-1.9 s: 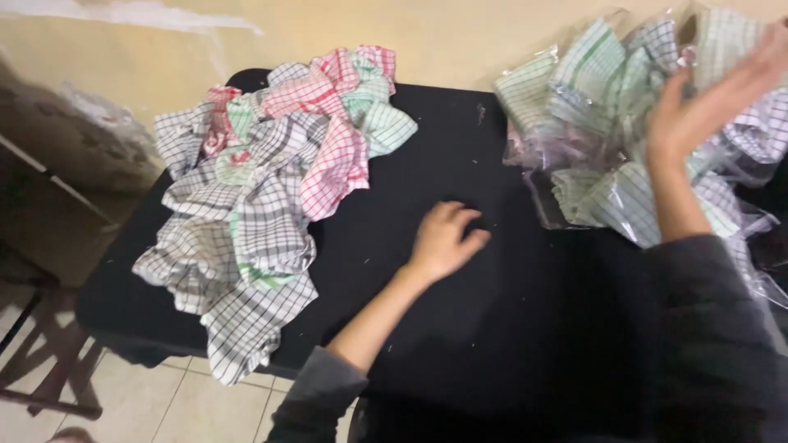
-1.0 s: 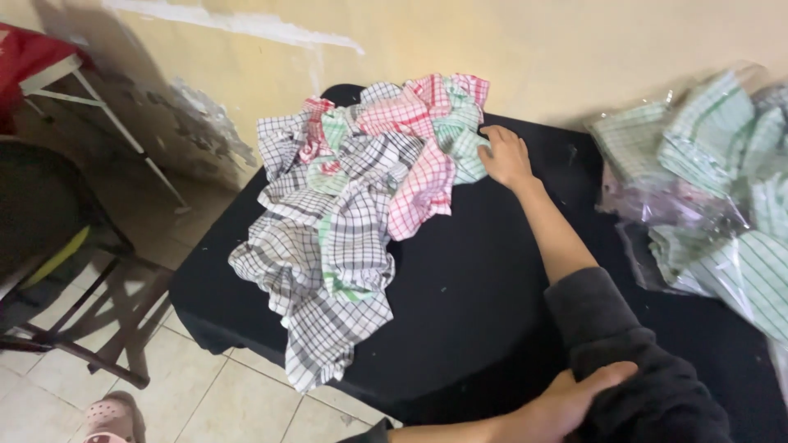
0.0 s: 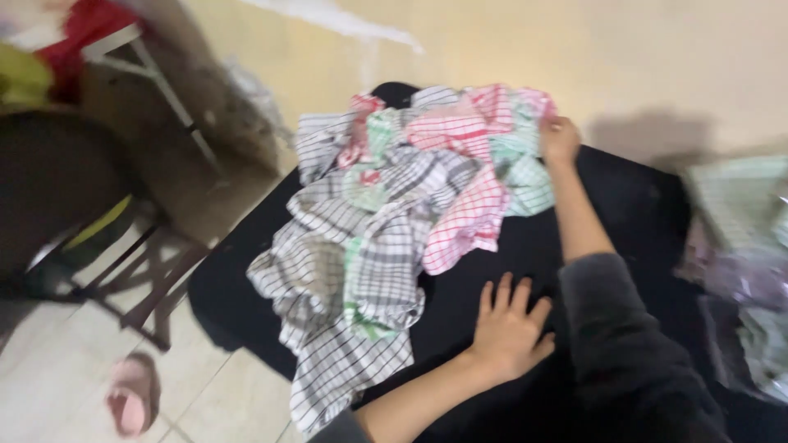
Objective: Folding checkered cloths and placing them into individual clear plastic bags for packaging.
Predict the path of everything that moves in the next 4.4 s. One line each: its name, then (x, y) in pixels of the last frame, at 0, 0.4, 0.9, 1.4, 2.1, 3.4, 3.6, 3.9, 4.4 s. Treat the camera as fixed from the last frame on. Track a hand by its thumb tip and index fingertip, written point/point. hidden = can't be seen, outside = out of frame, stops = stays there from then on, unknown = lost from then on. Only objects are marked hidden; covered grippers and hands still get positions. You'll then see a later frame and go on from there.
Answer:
red and white checkered cloth: (536, 105) (543, 100) (761, 168) outside outside (647, 421) (654, 425) (647, 438) (641, 420)
left hand: (551, 338)/(544, 304) (557, 335)/(552, 300) (555, 339)/(551, 309) outside (634, 298)/(661, 300) (556, 305)/(550, 278) (545, 437)/(543, 408) outside (490, 369)/(500, 371)
right hand: (543, 117)/(549, 120) (546, 115)/(553, 124) outside outside outside outside outside outside outside

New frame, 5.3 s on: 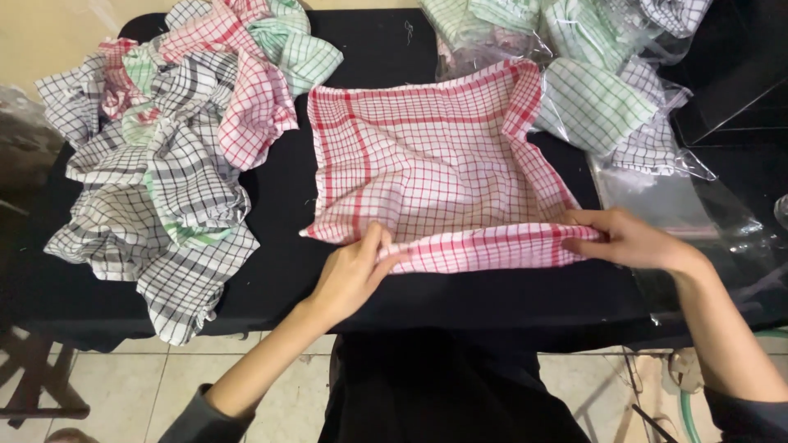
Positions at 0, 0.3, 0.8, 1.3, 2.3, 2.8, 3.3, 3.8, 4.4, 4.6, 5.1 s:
red and white checkered cloth: (433, 172) (437, 192) (443, 181) (446, 178) (432, 188) (438, 197) (442, 161) (440, 192) stops
left hand: (404, 258)/(382, 250) (361, 282)/(366, 269) (281, 189)/(288, 184) (317, 161)/(333, 175) (301, 151)/(296, 135) (318, 115)/(312, 112) (294, 71)/(299, 81) (285, 182)/(292, 173) (287, 230)/(296, 223) (286, 235)/(298, 226) (306, 164)/(287, 141)
right hand: (569, 247)/(550, 241) (564, 258)/(542, 255) (587, 216)/(584, 207) (586, 207)/(596, 184) (564, 142)/(559, 121) (540, 121)/(546, 118) (564, 83)/(565, 75) (574, 191)/(589, 174) (584, 220)/(578, 211) (580, 228)/(571, 218) (551, 198)/(581, 197)

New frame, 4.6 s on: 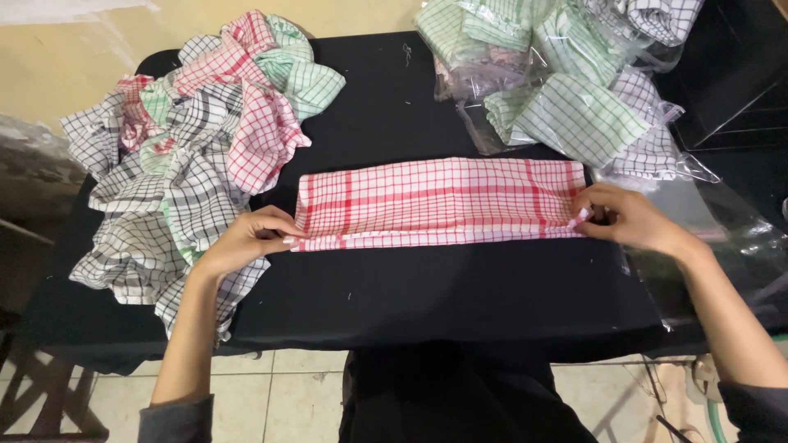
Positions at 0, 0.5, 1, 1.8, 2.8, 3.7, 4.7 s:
red and white checkered cloth: (441, 203) (438, 202) (438, 200) (402, 204) (399, 204) (387, 204) (391, 202)
left hand: (294, 247)/(305, 237) (312, 178)/(293, 157) (313, 171)/(306, 156) (458, 201)/(451, 168) (464, 219)/(459, 175) (463, 174)/(462, 171) (400, 206)/(381, 170)
right hand: (582, 228)/(573, 219) (552, 200)/(582, 198) (562, 204)/(563, 171) (491, 182)/(479, 168) (486, 189)/(487, 163) (475, 209)/(469, 167) (411, 158)/(411, 152)

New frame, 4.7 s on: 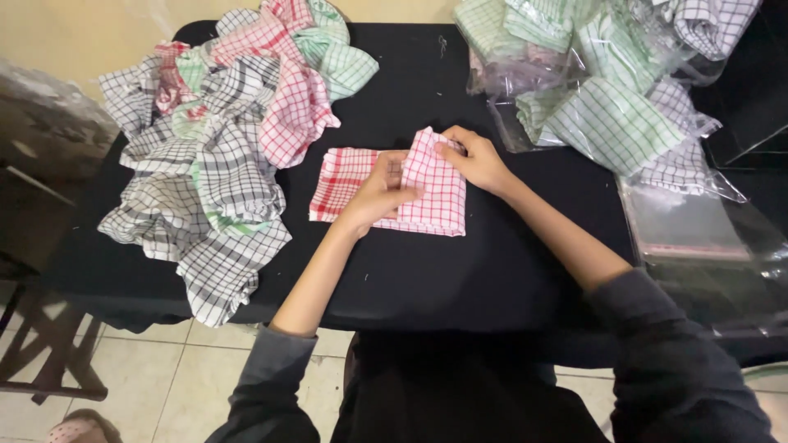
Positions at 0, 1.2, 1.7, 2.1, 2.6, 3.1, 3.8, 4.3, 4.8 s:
red and white checkered cloth: (412, 188) (362, 185) (340, 181) (340, 183) (370, 174) (435, 158) (437, 155) (436, 156) (428, 153)
clear plastic bag: hidden hidden hidden hidden hidden hidden (680, 251) (694, 249) (585, 211)
left hand: (425, 191)/(408, 154) (367, 202)/(377, 210) (325, 208)/(300, 197) (333, 217)/(311, 218) (361, 193)/(344, 173) (405, 157)/(400, 143) (397, 141)/(403, 142) (396, 142)/(402, 144) (495, 191)/(492, 164)
right hand: (438, 146)/(438, 141) (423, 127)/(401, 128) (356, 155)/(358, 147) (354, 171)/(359, 153) (387, 156)/(388, 136) (508, 158)/(512, 129) (655, 234)/(654, 206) (693, 215)/(680, 199) (567, 149)/(564, 136)

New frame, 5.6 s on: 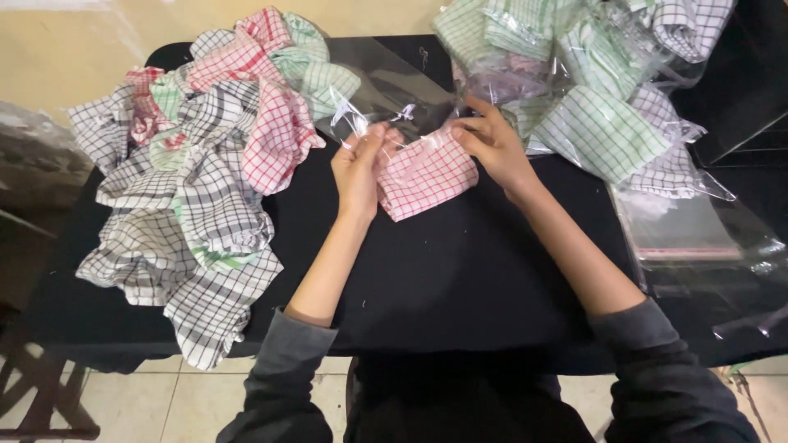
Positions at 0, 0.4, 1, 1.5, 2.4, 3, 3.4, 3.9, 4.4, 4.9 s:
red and white checkered cloth: (426, 175) (426, 175) (425, 189) (422, 146) (411, 177) (405, 138) (421, 140) (434, 126) (421, 129) (420, 124)
clear plastic bag: (388, 96) (350, 107) (342, 105) (338, 109) (337, 112) (373, 100) (383, 94) (379, 99) (366, 104) (363, 103)
left hand: (382, 128)/(384, 122) (336, 118)/(337, 117) (327, 116)/(332, 116) (325, 116)/(331, 116) (326, 118)/(332, 117) (368, 127)/(370, 126) (383, 133)/(382, 120) (402, 149)/(399, 133) (392, 137)/(381, 120) (389, 134)/(375, 102)
right hand: (454, 130)/(468, 99) (414, 164)/(398, 129) (410, 192)/(405, 167) (413, 137)/(420, 114) (403, 195)/(404, 164) (403, 158)/(406, 133) (393, 179)/(393, 155) (411, 154)/(401, 131) (404, 164)/(408, 131) (401, 163)/(389, 134)

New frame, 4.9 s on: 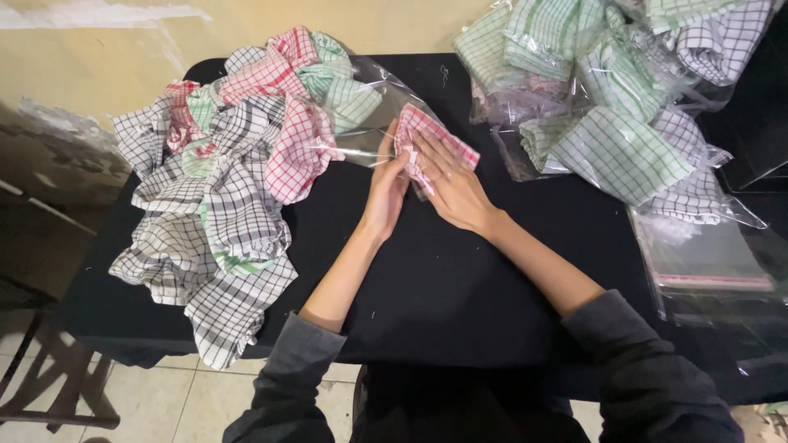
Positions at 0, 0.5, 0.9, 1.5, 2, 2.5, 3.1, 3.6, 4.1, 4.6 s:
red and white checkered cloth: (436, 144) (431, 144) (406, 143) (411, 143) (420, 135) (422, 136) (438, 130) (445, 127) (436, 128) (424, 136)
clear plastic bag: (384, 119) (391, 135) (380, 137) (378, 129) (389, 122) (396, 129) (407, 130) (413, 125) (410, 126) (405, 133)
left hand: (407, 150)/(396, 118) (411, 152)/(396, 125) (364, 131)/(378, 122) (374, 136)/(341, 116) (380, 142)/(345, 118) (366, 132)/(372, 129) (378, 143)/(358, 124) (390, 155)/(359, 123) (391, 150)/(363, 120) (401, 151)/(366, 122)
right hand: (419, 178)/(408, 149) (404, 182)/(397, 165) (406, 185)/(401, 163) (422, 157)/(423, 147) (431, 152)/(435, 138) (432, 150)/(436, 136) (454, 138)/(457, 122) (460, 135)/(465, 118) (450, 137)/(456, 123) (438, 143)/(441, 136)

